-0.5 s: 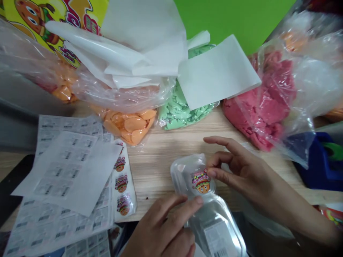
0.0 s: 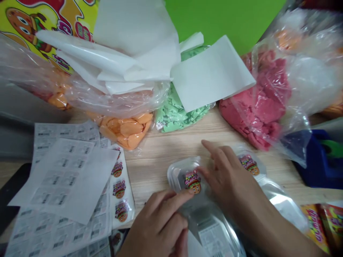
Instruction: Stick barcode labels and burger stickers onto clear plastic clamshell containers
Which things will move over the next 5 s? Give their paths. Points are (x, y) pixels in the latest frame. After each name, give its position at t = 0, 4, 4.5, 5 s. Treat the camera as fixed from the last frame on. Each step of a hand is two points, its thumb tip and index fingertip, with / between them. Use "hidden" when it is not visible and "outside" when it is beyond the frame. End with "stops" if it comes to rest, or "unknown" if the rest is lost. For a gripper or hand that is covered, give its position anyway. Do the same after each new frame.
clear plastic clamshell container: (203, 207) (264, 196) stops
white burger sticker backing sheet: (194, 246) outside outside outside
burger sticker: (192, 182) (252, 167) stops
burger sticker: hidden hidden (226, 196) (193, 184)
burger sticker: hidden hidden (240, 140) (204, 144)
left hand: (172, 220)/(182, 232) (153, 216)/(143, 230) unknown

